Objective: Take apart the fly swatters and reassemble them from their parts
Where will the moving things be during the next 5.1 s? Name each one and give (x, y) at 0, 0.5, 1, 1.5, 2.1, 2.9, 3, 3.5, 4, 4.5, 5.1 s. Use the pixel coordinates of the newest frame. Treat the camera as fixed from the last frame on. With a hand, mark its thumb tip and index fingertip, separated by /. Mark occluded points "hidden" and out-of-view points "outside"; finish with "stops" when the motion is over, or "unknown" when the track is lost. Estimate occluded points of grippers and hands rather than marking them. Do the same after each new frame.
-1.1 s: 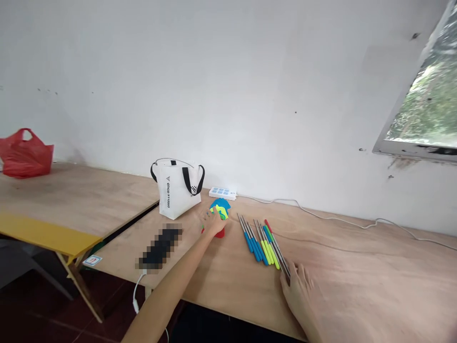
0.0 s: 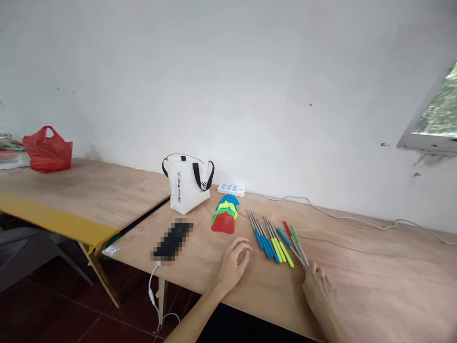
bunch of metal fly swatter handles: (295, 248) (318, 235) (245, 256) (251, 248) (263, 244) (258, 247) (259, 247) (254, 249) (261, 246) (256, 251) (253, 247)
red handle grip: (287, 229) (290, 206) (271, 219) (244, 236) (268, 231) hidden hidden hidden hidden hidden hidden
left hand: (248, 251)/(254, 254) (252, 247)/(254, 248) (244, 236)/(248, 225) (261, 251)/(268, 253) (266, 260)/(267, 268) (263, 264)/(270, 269) (262, 263)/(269, 269) (260, 261)/(265, 273) (261, 263)/(260, 276) (261, 261)/(261, 278) (258, 258)/(256, 275)
right hand: (314, 278)/(308, 277) (327, 254)/(328, 260) (256, 282)/(251, 289) (251, 274)/(244, 258) (268, 237)/(271, 211) (272, 206)/(256, 223) (275, 206)/(258, 222) (263, 217)/(250, 229) (275, 215)/(257, 232) (255, 219)/(252, 224) (255, 219)/(248, 228)

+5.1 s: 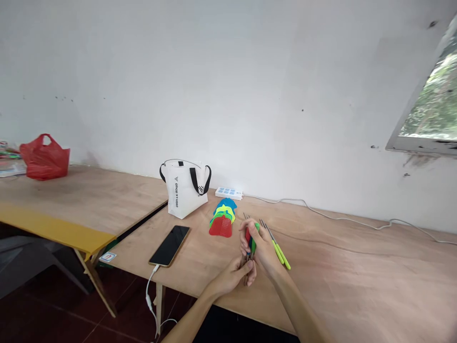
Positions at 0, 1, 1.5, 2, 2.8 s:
bunch of metal fly swatter handles: (250, 250) (253, 266) (248, 265) (268, 252) (288, 239)
left hand: (254, 259)/(252, 277) (235, 270)/(227, 279) (229, 259)/(231, 244) (238, 262)/(239, 255) (237, 252)/(238, 256)
right hand: (250, 222)/(243, 231) (266, 267)/(264, 264) (259, 276)/(264, 285) unknown

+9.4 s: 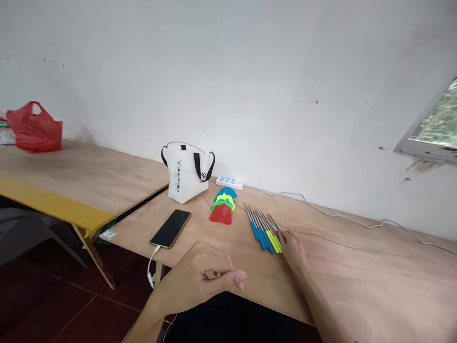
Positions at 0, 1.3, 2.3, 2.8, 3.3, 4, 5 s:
bunch of metal fly swatter handles: (277, 229) hidden (251, 252) (243, 256) (221, 242) (232, 249) (228, 243)
yellow-grip swatter handle: (285, 251) (285, 251) (285, 251) (285, 251) (283, 250) (243, 249) (232, 257)
red handle grip: hidden hidden hidden (244, 284) (226, 264) (237, 268) (229, 270)
green handle grip: hidden hidden hidden hidden (229, 260) (241, 265) hidden
blue handle grip: hidden hidden hidden hidden (234, 260) (245, 265) hidden
left hand: (244, 274)/(240, 295) (238, 259)/(229, 277) (269, 250)/(262, 248) (247, 227)/(252, 227) (214, 205)/(219, 216) (223, 216)/(228, 221) (224, 215)/(232, 223)

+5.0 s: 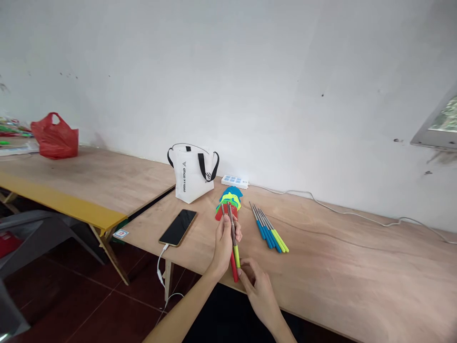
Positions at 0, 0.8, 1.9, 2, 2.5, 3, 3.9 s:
bunch of metal fly swatter handles: (232, 241) (242, 243) (246, 253) (246, 254) (256, 245) (250, 245) (253, 247)
yellow-grip swatter handle: (236, 255) (245, 257) (256, 274) (257, 274) (258, 266) (257, 268) (271, 284)
red handle grip: (234, 268) hidden hidden hidden hidden (253, 267) (258, 288)
green handle grip: hidden hidden (240, 270) (242, 271) (243, 268) (244, 265) (250, 288)
blue handle grip: hidden hidden (246, 265) (247, 265) (248, 265) (249, 265) (255, 291)
left hand: (228, 214)/(237, 221) (246, 226)/(245, 230) (255, 228)/(258, 228) (254, 225)/(257, 226) (264, 247)/(269, 245) (258, 228)/(261, 227) (251, 189)/(250, 200)
right hand: (239, 267)/(238, 274) (243, 268)/(239, 258) (242, 269)/(236, 279) (244, 267)/(234, 274) (245, 258)/(245, 242) (246, 258)/(239, 267) (254, 269)/(243, 281)

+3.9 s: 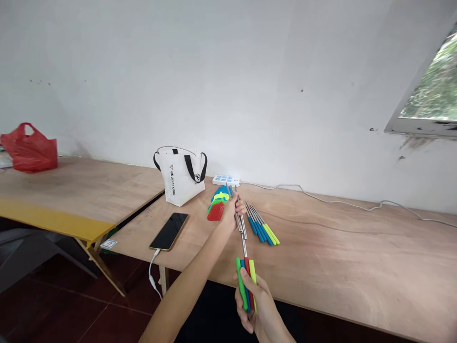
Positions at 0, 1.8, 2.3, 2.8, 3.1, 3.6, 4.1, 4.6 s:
bunch of metal fly swatter handles: (243, 243) (223, 232) (228, 255) (237, 312) (243, 313) (235, 281) (227, 220) (243, 203)
yellow-grip swatter handle: (253, 276) (253, 321) stops
red handle grip: (249, 282) (234, 272) (224, 324) hidden hidden hidden hidden (293, 240)
green handle grip: (241, 283) (226, 276) (226, 276) hidden hidden hidden hidden hidden
blue handle grip: (246, 286) (242, 334) stops
single metal rod: hidden (347, 301) (317, 314) (279, 332) (262, 340) (241, 272) hidden hidden
left hand: (239, 187)/(239, 198) (225, 204)/(225, 213) (234, 231)/(233, 240) (245, 298)/(247, 313) (249, 331)/(255, 336) (243, 274)/(248, 273) (234, 206)/(234, 208) (249, 219)/(249, 218)
right hand: (243, 265)/(236, 277) (371, 308)/(381, 319) unknown

